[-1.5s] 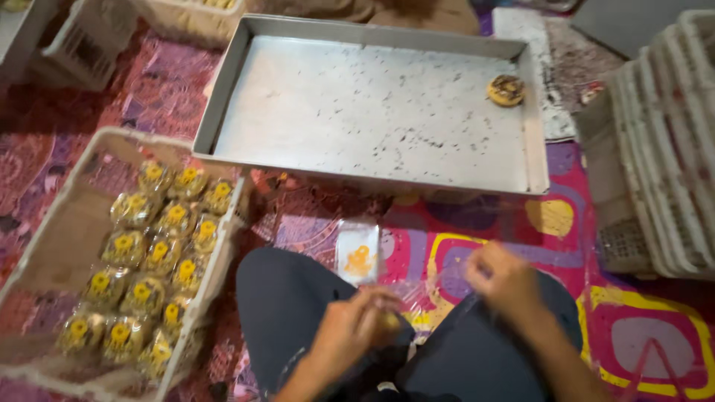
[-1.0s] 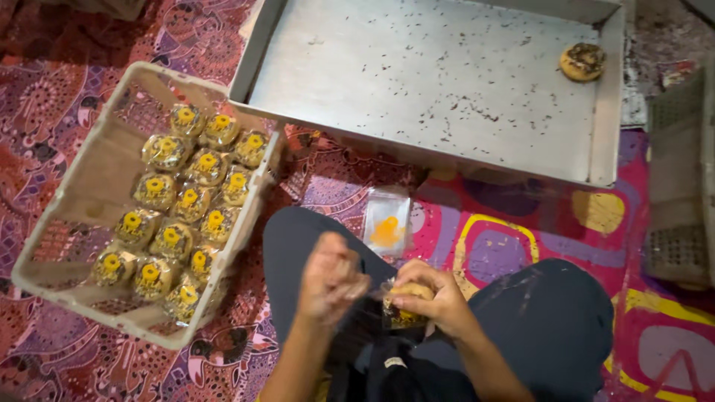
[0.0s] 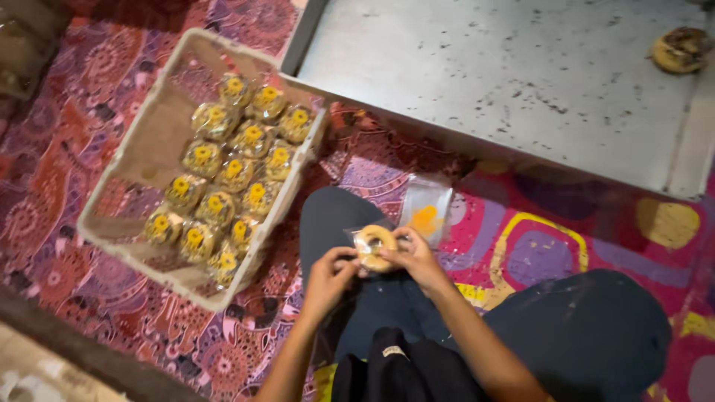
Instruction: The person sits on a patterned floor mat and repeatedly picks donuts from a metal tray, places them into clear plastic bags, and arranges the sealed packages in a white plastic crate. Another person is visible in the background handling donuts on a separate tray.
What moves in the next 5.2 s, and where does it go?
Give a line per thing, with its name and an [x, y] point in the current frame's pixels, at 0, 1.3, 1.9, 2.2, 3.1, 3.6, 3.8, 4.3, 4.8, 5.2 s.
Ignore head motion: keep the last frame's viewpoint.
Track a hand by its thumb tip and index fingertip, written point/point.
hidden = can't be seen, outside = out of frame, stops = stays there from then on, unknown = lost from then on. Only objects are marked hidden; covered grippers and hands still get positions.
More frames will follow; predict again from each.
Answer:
sprinkled donut in clear bag: [375, 247] [509, 216] stops
chocolate sprinkle donut: [681, 50] [681, 50] [676, 16] [640, 64] [505, 233] [506, 234] [475, 278] [467, 294] [457, 311] [376, 245]
clear bag with yellow logo: hidden [415, 189] [378, 199] [434, 156] [477, 199] [489, 216] [483, 261] [475, 284] [464, 309] [382, 244]
left hand: [357, 257]/[357, 251] [398, 184]/[418, 186] [387, 171]/[405, 171] [429, 154]/[452, 151] [487, 210]/[482, 201] [493, 228]/[495, 224] [473, 253]/[484, 253] [471, 295]/[481, 288] [432, 267]/[464, 268] [346, 247]/[351, 242]
right hand: [393, 247]/[398, 236] [429, 252]/[427, 222] [651, 37]/outside [606, 100]/[677, 11] [506, 224]/[543, 167] [502, 216]/[536, 181] [479, 235]/[501, 204] [486, 252]/[499, 230] [469, 285]/[465, 271] [408, 229]/[401, 228]

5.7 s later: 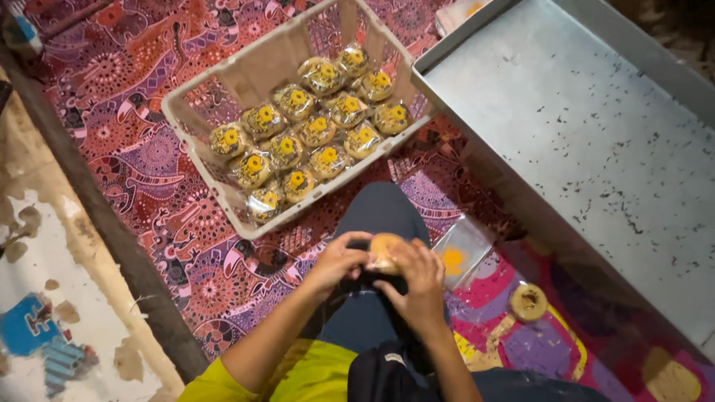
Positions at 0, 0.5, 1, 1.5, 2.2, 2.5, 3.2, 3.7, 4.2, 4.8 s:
sprinkled donut in clear bag: [527, 301] [538, 288] [526, 291] [461, 222] [378, 74] [386, 63] stops
chocolate sprinkle donut: [385, 254] [400, 105] [400, 104] [405, 101] stops
clear bag with yellow logo: [385, 254] [400, 103] [403, 102] [408, 99] stops
left hand: [373, 256]/[373, 237] [397, 99]/[387, 91] [413, 130]/[406, 110] [448, 222]/[449, 198] [393, 44]/[373, 43] [389, 101]/[376, 87] [444, 207]/[455, 179] [463, 234]/[447, 205] [473, 237]/[462, 212] [469, 237]/[464, 219]
right hand: [391, 280]/[402, 255] [527, 271]/[550, 259] [522, 288]/[553, 286] [489, 237]/[497, 222] [513, 264]/[513, 258] [512, 264]/[512, 258] [537, 270]/[532, 256] [491, 274]/[491, 266] [476, 273]/[498, 255] [467, 278]/[475, 267]

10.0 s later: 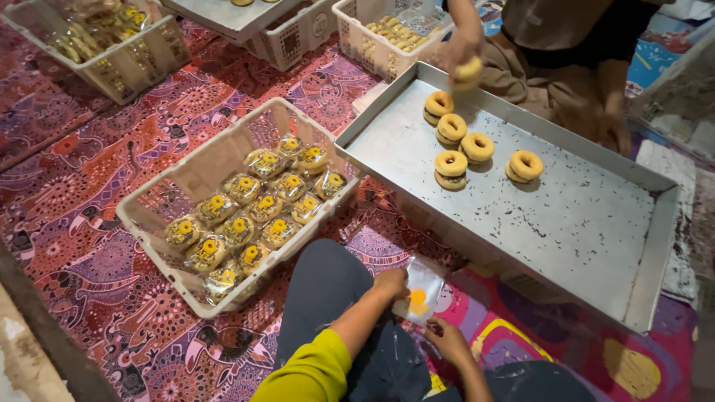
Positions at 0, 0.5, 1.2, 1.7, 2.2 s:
left hand: [408, 297]/[406, 279] [411, 289]/[409, 273] [409, 303]/[418, 267] [408, 261]/[387, 231] [377, 232]/[388, 233]
right hand: [419, 329]/[425, 319] [423, 325]/[429, 315] [424, 287]/[425, 273] [422, 265]/[422, 259] [435, 166]/[465, 151]

